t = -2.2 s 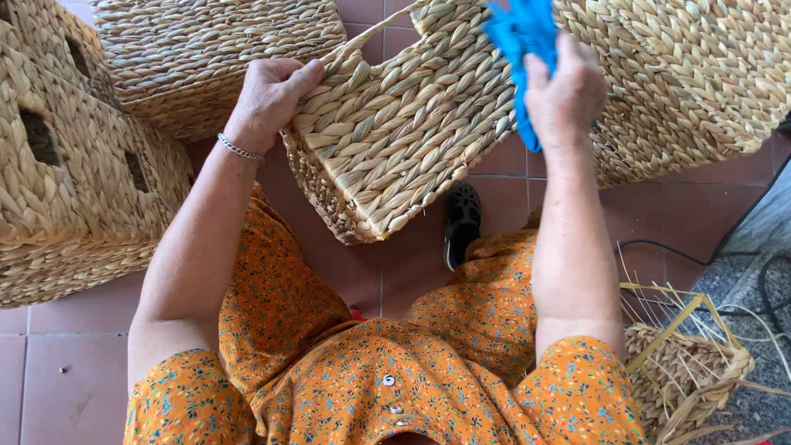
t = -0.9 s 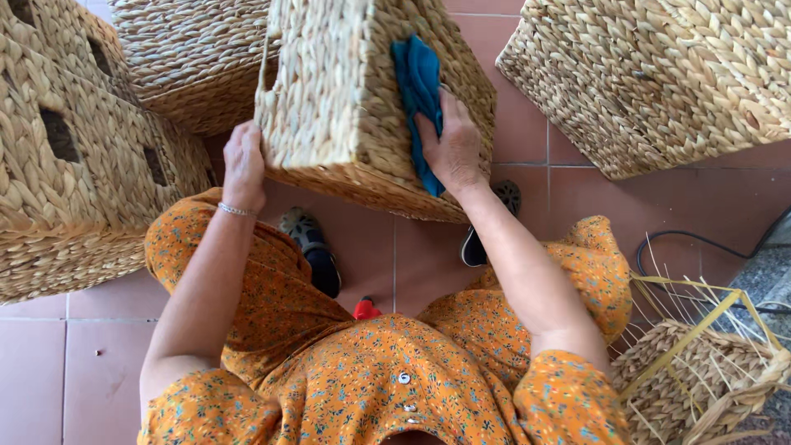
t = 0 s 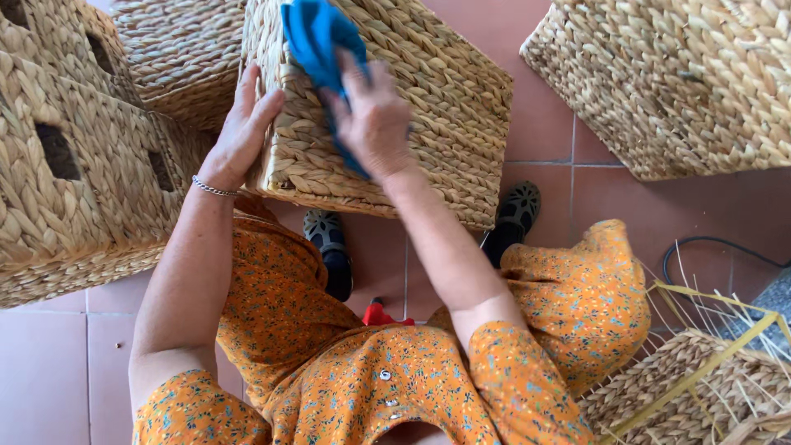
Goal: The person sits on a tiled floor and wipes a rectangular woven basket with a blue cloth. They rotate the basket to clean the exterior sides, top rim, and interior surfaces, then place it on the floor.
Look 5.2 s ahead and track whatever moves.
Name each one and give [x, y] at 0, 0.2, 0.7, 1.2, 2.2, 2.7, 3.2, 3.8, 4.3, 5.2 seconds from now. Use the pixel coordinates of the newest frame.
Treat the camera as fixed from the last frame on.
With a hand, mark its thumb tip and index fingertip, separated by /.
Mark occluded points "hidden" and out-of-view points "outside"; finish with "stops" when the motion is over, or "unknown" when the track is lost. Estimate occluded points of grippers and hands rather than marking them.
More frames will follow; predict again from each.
blue cloth: [324, 59] [485, 109] [327, 46] [497, 107] [490, 172] [329, 130] [433, 154] [491, 185] [307, 131] [299, 81]
rectangular woven basket: [383, 111] [373, 115] [381, 116] [374, 116] [378, 127] stops
left hand: [279, 95]/[256, 65] [279, 100]/[256, 65] [266, 108]/[254, 63] [271, 107]/[257, 64] [261, 89]/[252, 51] [266, 86]/[253, 47] [266, 81]/[259, 43] [278, 80]/[269, 41] [270, 74]/[264, 40] [265, 90]/[262, 54]
right hand: [341, 96]/[357, 58] [479, 108]/[500, 97] [320, 55]/[343, 26] [495, 102]/[506, 90] [481, 176]/[501, 169] [354, 176]/[366, 144] [419, 165]/[437, 151] [485, 185]/[506, 180] [316, 175]/[331, 140] [332, 96]/[346, 53]

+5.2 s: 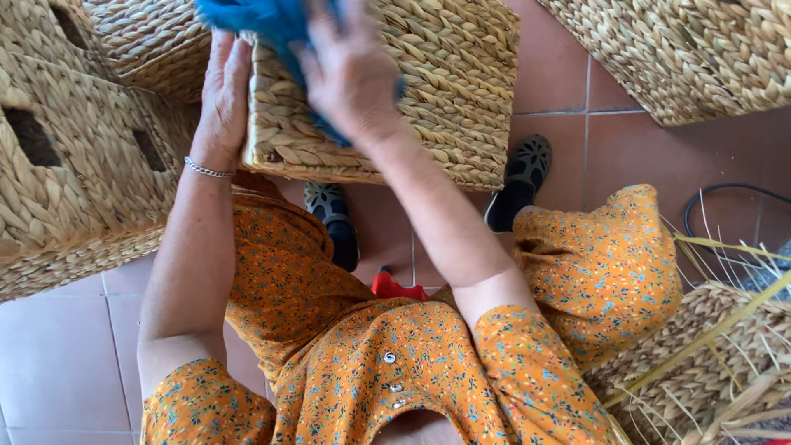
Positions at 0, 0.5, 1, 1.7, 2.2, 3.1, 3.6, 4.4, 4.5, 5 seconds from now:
blue cloth: [278, 35] [484, 55] outside [316, 22] [502, 95] [522, 109] [516, 119] [588, 111] [622, 98] [464, 65]
rectangular woven basket: [377, 84] [362, 77] [368, 80] [372, 76] [369, 80] [368, 71] [365, 73] [436, 81] [437, 80] [440, 88]
left hand: [243, 48]/[235, 7] [246, 65]/[231, 28] [238, 76]/[226, 37] [234, 61]/[226, 27] [240, 50]/[226, 13] outside outside [305, 123]/[285, 101] [310, 132]/[287, 110] [306, 141]/[299, 122]
right hand: [317, 50]/outside [466, 39]/[483, 40] outside [337, 67]/[342, 47] [490, 103]/[513, 92] [518, 99]/[523, 96] [520, 93]/[515, 94] [593, 103]/[613, 88] [621, 96]/[645, 88] [448, 105]/[459, 76]

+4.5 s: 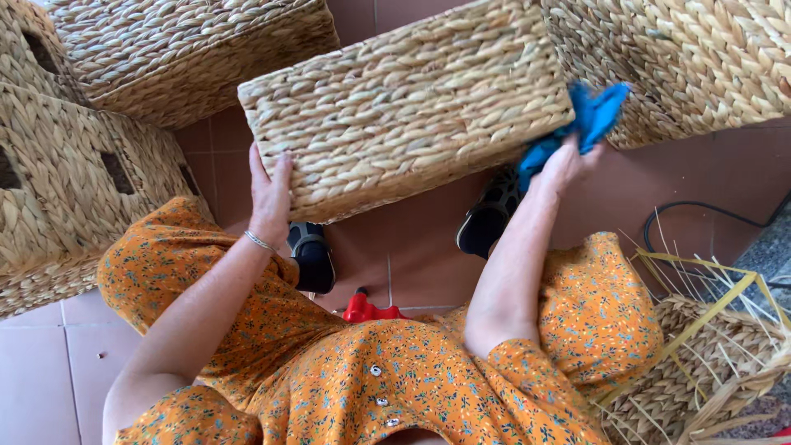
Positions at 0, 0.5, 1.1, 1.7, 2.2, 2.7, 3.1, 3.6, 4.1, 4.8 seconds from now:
blue cloth: [578, 126] [429, 95] [557, 54] [392, 96] [344, 70] [511, 15] [335, 101] [540, 55] [301, 182] [330, 163]
rectangular woven basket: [408, 109] [411, 116] [422, 109] [422, 99] [420, 105] [417, 115] [420, 109] [413, 112] [411, 104] [412, 105]
left hand: [285, 157]/[263, 136] [282, 166]/[275, 147] [295, 151]/[281, 132] [293, 137]/[284, 121] [296, 156]/[291, 140] [297, 165]/[287, 145] [284, 167]/[284, 146] [277, 159]/[280, 138] stops
right hand: [577, 124]/[598, 117] [416, 131]/[425, 105] [547, 67]/[578, 44] [409, 122]/[404, 98] [355, 106]/[349, 82] [513, 31]/[517, 5] [359, 130]/[347, 114] [534, 79]/[552, 49] [328, 207]/[304, 184] [356, 192]/[339, 169]

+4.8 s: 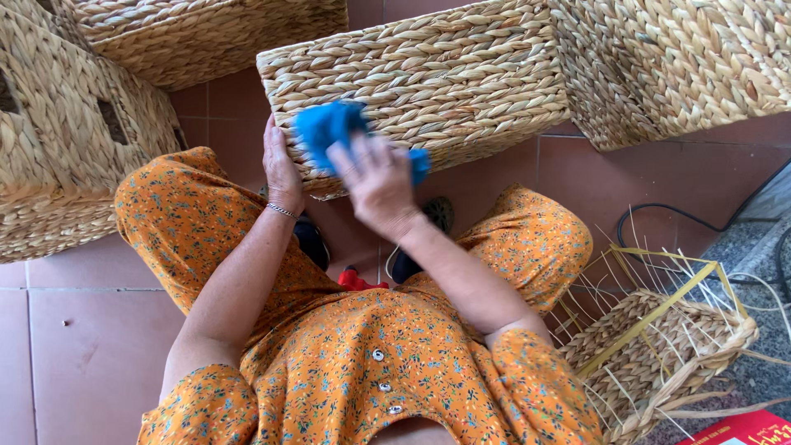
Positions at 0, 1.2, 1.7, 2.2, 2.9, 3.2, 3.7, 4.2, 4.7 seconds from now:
blue cloth: [336, 136] [348, 109] [371, 92] [267, 109] [326, 49] [476, 36] [349, 56] [448, 113] [410, 106]
rectangular woven basket: [414, 94] [413, 93] [414, 88] [423, 87] [414, 102] [398, 107] [397, 117] [389, 106] [389, 109]
left hand: [274, 131]/[276, 110] [277, 121]/[267, 103] [419, 157]/[402, 99] [295, 140]/[281, 126] [347, 73]/[346, 44] [503, 51]/[512, 26] [342, 100]/[356, 81] [438, 162]/[454, 147] [394, 155]/[404, 136]
right hand: [359, 168]/[345, 142] [353, 155]/[369, 109] [460, 94]/[490, 70] [459, 99]/[487, 74] [449, 117]/[480, 90] [441, 128]/[481, 103] [418, 132]/[467, 105] [521, 131]/[541, 118] [518, 129]/[537, 115]

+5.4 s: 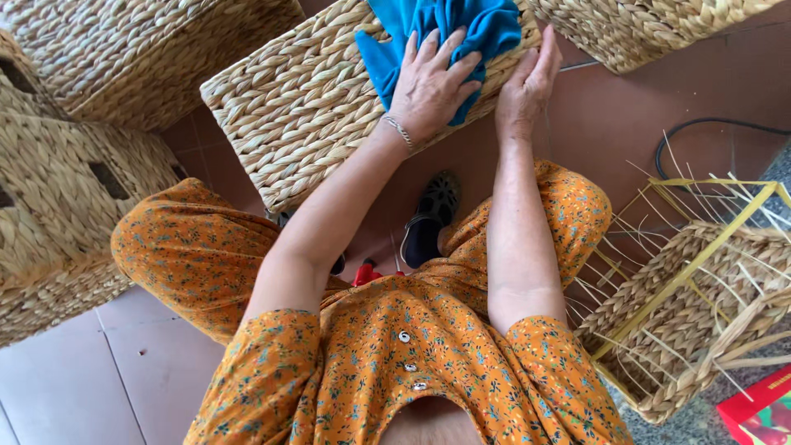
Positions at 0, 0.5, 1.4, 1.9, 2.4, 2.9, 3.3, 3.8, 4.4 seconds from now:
blue cloth: [442, 37] [243, 145] [235, 133] [447, 23] [259, 124] [474, 38] [265, 92] [313, 215] [330, 200]
rectangular woven basket: [365, 99] [366, 106] [401, 108] [382, 115] [363, 100] [359, 100] [394, 73] [397, 52] [390, 26]
left hand: [472, 87]/[473, 53] [262, 186]/[261, 169] [249, 172]/[246, 153] [443, 79]/[454, 45] [284, 161]/[285, 145] [474, 52]/[489, 23] [277, 113]/[271, 95] [304, 203]/[272, 176] [326, 164]/[291, 140]
right hand: [531, 49]/[550, 22] [497, 65]/[514, 51] [487, 54]/[533, 35] [485, 64]/[523, 37] [488, 69]/[500, 59] [527, 63]/[548, 40] [539, 39]/[559, 17] [563, 35]/[555, 37] [508, 43]/[512, 15]

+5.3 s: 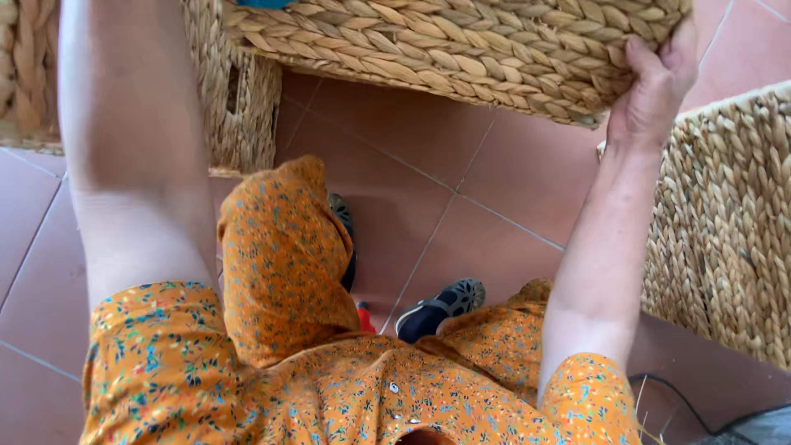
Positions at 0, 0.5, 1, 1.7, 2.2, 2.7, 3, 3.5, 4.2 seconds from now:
blue cloth: hidden hidden [281, 46] [295, 75] [323, 111] [356, 146] [375, 149] [494, 180] [577, 131]
rectangular woven basket: [457, 43] [453, 23] [449, 5] outside [394, 25] outside stops
rectangular woven basket: [742, 216] [742, 216] [742, 216] [742, 216] [742, 216] [742, 216] outside outside [663, 241]

